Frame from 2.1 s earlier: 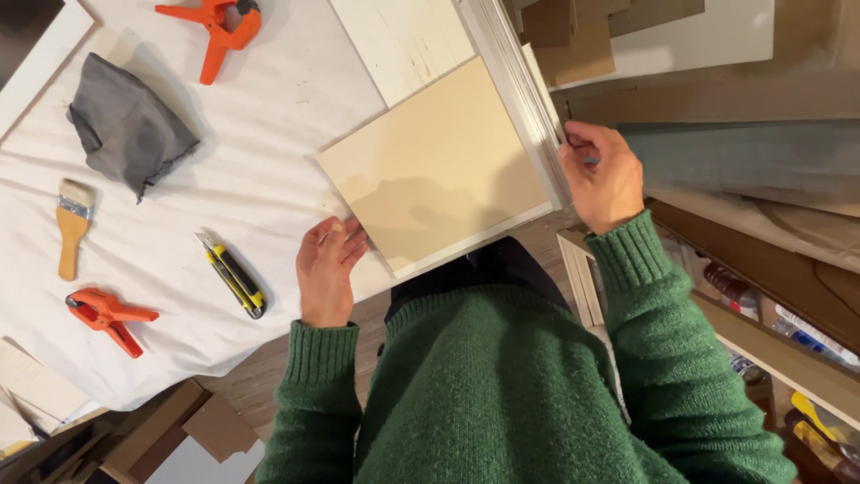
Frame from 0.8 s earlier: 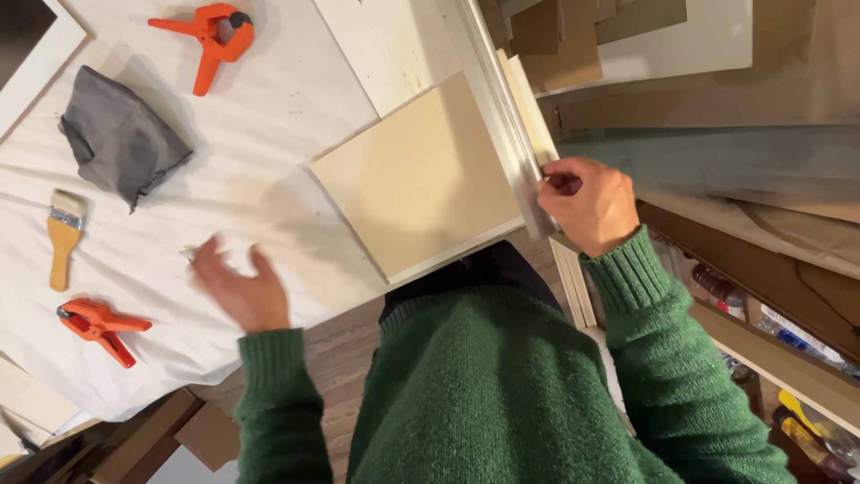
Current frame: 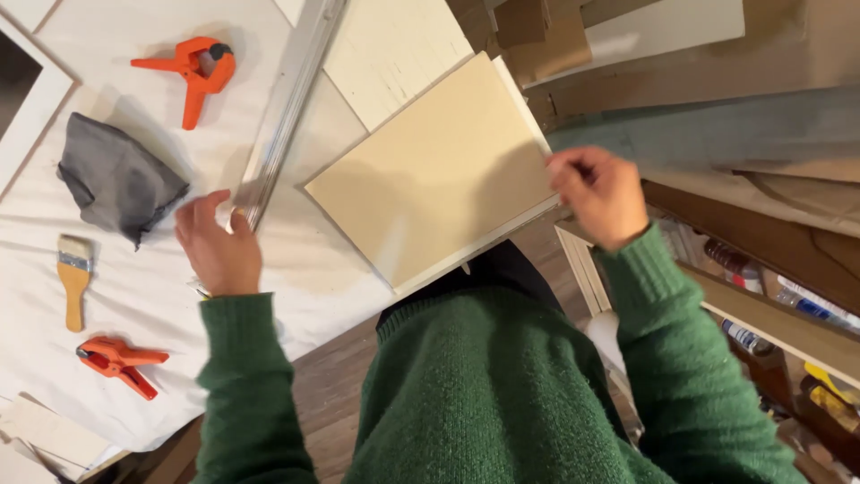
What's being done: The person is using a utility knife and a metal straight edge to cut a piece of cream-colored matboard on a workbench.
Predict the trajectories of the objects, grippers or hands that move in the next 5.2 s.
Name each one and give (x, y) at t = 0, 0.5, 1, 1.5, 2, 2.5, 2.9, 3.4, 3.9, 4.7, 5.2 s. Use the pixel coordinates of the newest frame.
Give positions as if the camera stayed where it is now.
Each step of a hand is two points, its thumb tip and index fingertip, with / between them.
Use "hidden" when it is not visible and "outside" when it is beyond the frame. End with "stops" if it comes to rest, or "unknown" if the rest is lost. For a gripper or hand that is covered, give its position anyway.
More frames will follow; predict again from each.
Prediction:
yellow and black utility knife: (224, 311) (224, 311) (224, 311) (224, 311) (224, 311) (221, 303) (246, 285) (555, 154) (598, 132) (510, 99) (501, 95)
left hand: (237, 216)/(226, 197) (516, 160)/(505, 118) (514, 155)/(498, 118) (512, 158)/(500, 117) (268, 247)/(216, 246) (242, 301)/(198, 308) (254, 279)/(222, 276) (507, 173)/(503, 163) (503, 169)/(478, 117) (499, 164)/(478, 107) (497, 161)/(474, 107)
right hand: (555, 173)/(547, 169) (516, 55)/(518, 69) (501, 58)/(493, 79) (534, 49)/(505, 66) (534, 81)/(514, 93) (519, 96)/(515, 90) (531, 110)/(536, 89) (531, 185)/(530, 153) (592, 143)/(591, 135) (510, 122)/(507, 69) (510, 117)/(501, 66)

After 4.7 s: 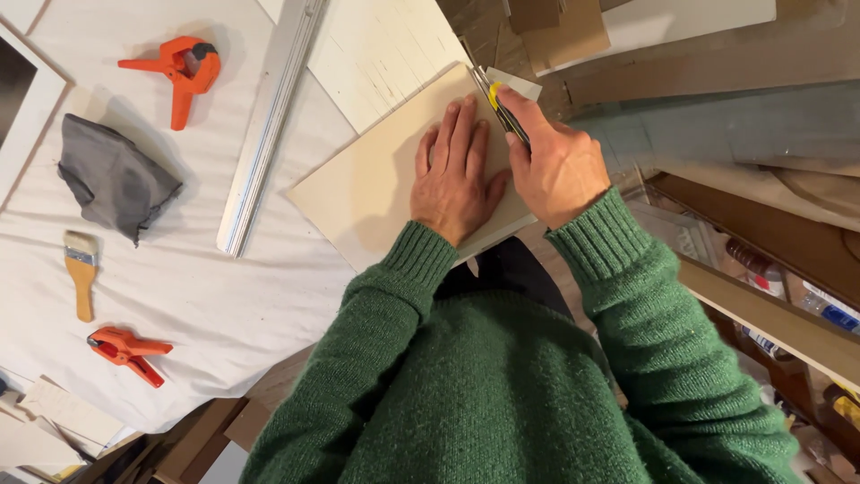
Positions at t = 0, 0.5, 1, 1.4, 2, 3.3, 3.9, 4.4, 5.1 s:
yellow and black utility knife: (509, 116) (499, 112) (514, 137) (543, 178) (576, 233) (638, 159) (572, 123) (500, 107) (496, 111)
right hand: (510, 138)/(505, 86) (510, 134)/(499, 83) (521, 157)/(508, 111) (548, 193)/(536, 155) (584, 257)/(573, 215) (594, 179)/(606, 171) (569, 150)/(589, 121) (509, 129)/(499, 80) (508, 135)/(497, 86)

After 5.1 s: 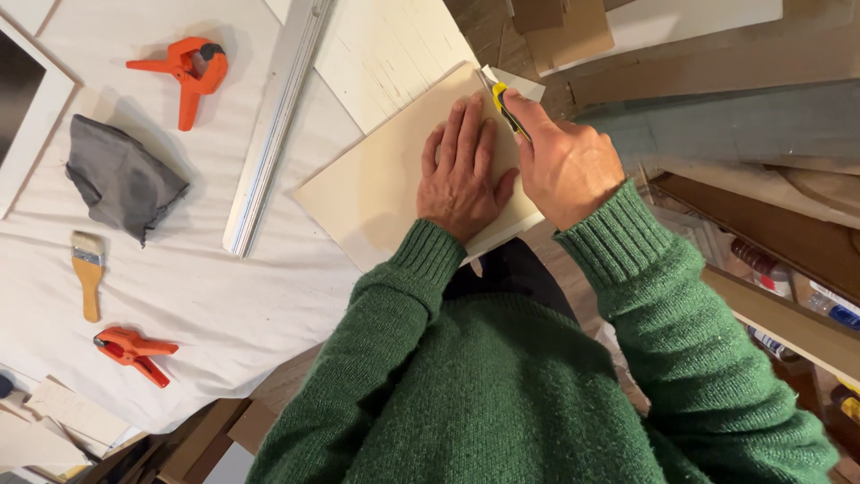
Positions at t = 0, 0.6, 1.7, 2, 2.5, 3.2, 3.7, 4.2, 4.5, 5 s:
cream matboard: (422, 177) (422, 177) (422, 177) (422, 177) (422, 177) (422, 177) (422, 177) (422, 177) (484, 162) (450, 157)
yellow and black utility knife: (511, 114) (589, 114) (653, 207) (433, 285) (229, 322) (237, 313) stops
left hand: (511, 171)/(485, 120) (511, 174)/(484, 121) (526, 214)/(493, 169) (461, 256)/(451, 241) (255, 311)/(222, 314) (425, 171)/(425, 128) (435, 168)/(431, 106) (442, 163)/(437, 82) (448, 168)/(438, 77) (378, 184)/(384, 158)
right hand: (520, 138)/(510, 89) (568, 147)/(587, 118) (633, 219)/(640, 188) (489, 331)/(473, 299) (502, 288)/(495, 266) (513, 234)/(507, 223) (514, 237)/(507, 225) (515, 239)/(512, 230) (499, 220)/(505, 203) (517, 179)/(533, 146)

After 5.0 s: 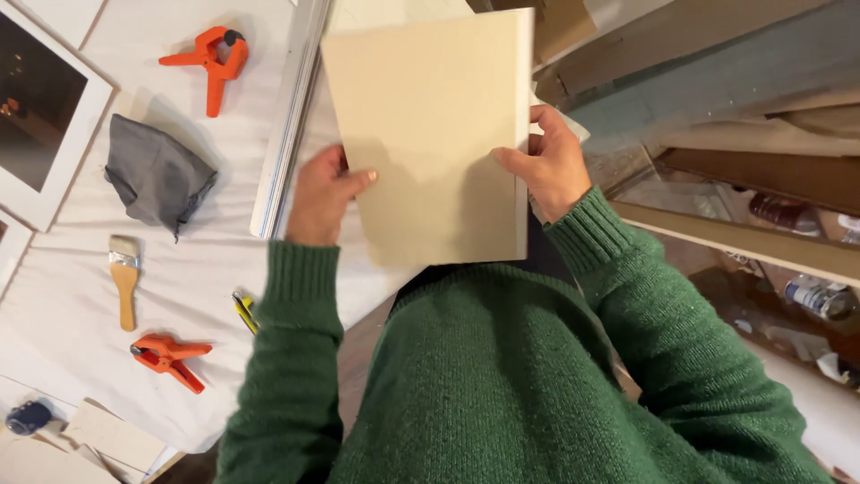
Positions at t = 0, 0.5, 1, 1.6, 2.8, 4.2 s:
cream matboard: (433, 141) (413, 152) (413, 142) stops
left hand: (371, 176)/(374, 153) (374, 205)/(375, 198) (344, 215)/(339, 206) (352, 201)/(353, 196) stops
right hand: (499, 154)/(511, 123) (472, 114)/(470, 89) (576, 116)/(576, 108) (525, 201)/(525, 201) (537, 186)/(530, 191) (541, 188)/(531, 192)

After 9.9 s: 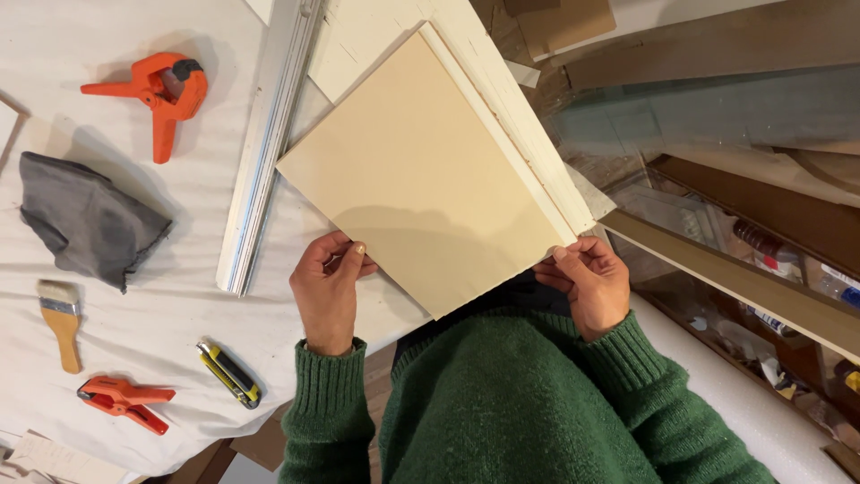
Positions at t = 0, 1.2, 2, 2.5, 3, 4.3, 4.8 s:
metal straight edge: (270, 132) (270, 132) (234, 93) (364, 148) (437, 151) (447, 117) (440, 116)
yellow and black utility knife: (228, 374) (228, 374) (228, 374) (228, 374) (223, 357) (603, 259) (592, 243)
left hand: (357, 245)/(355, 235) (298, 248)/(288, 235) (234, 226)/(234, 215) (469, 331)/(483, 266) (252, 346)/(195, 344) (495, 210)/(485, 170) (501, 201)/(485, 162)
right hand: (563, 251)/(566, 247) (563, 249)/(566, 245) (539, 310)/(534, 303) (473, 344)/(461, 337) (513, 285)/(508, 291) (583, 270)/(584, 248) (579, 267)/(587, 232)

